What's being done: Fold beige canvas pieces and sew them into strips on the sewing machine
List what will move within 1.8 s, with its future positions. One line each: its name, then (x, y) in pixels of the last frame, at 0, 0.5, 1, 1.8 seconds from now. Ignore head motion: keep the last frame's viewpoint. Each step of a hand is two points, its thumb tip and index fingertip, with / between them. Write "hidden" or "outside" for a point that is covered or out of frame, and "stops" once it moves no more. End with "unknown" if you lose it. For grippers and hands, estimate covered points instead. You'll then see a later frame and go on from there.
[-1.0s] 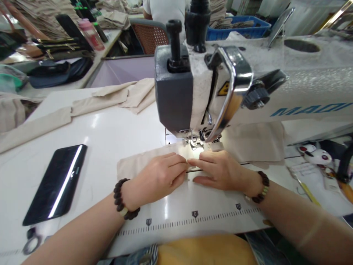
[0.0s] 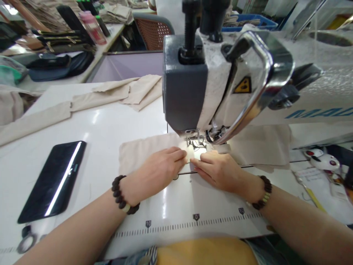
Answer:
folded beige canvas piece: (156, 152) (155, 140) (154, 138) (143, 192)
left hand: (184, 166)/(186, 164) (181, 149)/(186, 150) (180, 148)/(187, 146) (144, 220)/(170, 204)
right hand: (195, 167)/(194, 165) (193, 160)/(190, 150) (194, 160)/(191, 153) (195, 174)/(187, 167)

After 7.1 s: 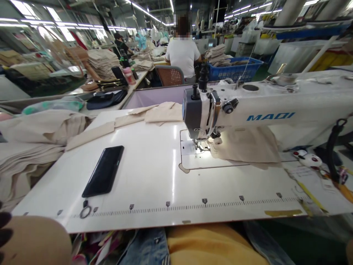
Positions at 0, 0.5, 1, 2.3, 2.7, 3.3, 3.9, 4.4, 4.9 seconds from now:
beige canvas piece: (247, 146) (247, 146) (247, 143) (232, 193) (186, 181) (187, 178) (191, 181) stops

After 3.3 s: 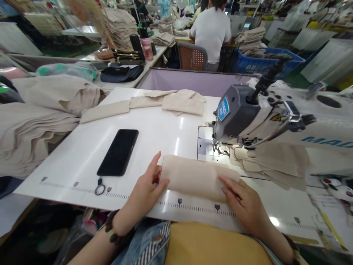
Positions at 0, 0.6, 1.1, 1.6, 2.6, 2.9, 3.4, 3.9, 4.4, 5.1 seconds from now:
left hand: (165, 178)/(160, 153) (167, 176)/(172, 168) (167, 174)/(171, 167) (165, 173)/(170, 168) (165, 172)/(170, 167) (165, 171)/(170, 166) (166, 169)/(168, 165) (167, 169)/(169, 166) (168, 169)/(168, 166) (175, 168)/(179, 169)
right hand: (227, 187)/(219, 177) (221, 181)/(217, 171) (220, 182)/(215, 170) (221, 180)/(213, 167) (220, 177)/(213, 167) (220, 177)/(213, 167) (220, 175)/(212, 166) (221, 176)/(212, 167) (220, 175)/(212, 167) (219, 176)/(207, 170)

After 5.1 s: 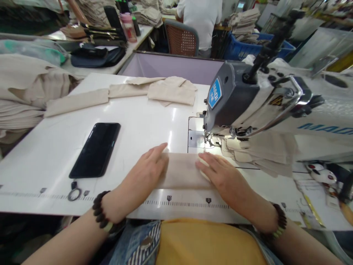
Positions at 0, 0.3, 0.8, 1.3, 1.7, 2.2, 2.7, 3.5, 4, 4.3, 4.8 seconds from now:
beige canvas piece: (186, 171) (184, 171) (181, 170) (185, 168) (194, 142) (196, 134) (197, 132) (197, 135) (196, 129) (194, 128) (193, 127)
left hand: (162, 164)/(167, 164) (182, 169)/(182, 163) (181, 178)/(173, 152) (184, 186)/(181, 172) (199, 149)/(199, 146) (202, 146)/(201, 138) (202, 144)/(202, 137) (206, 156)/(203, 158) (204, 148)/(204, 150) (203, 148)/(205, 145) (203, 144)/(204, 142)
right hand: (211, 170)/(198, 164) (193, 174)/(190, 164) (187, 181)/(186, 162) (191, 178)/(190, 161) (217, 162)/(207, 162) (218, 155)/(208, 153) (216, 155)/(207, 152) (216, 157)/(208, 158) (217, 152)/(206, 147) stops

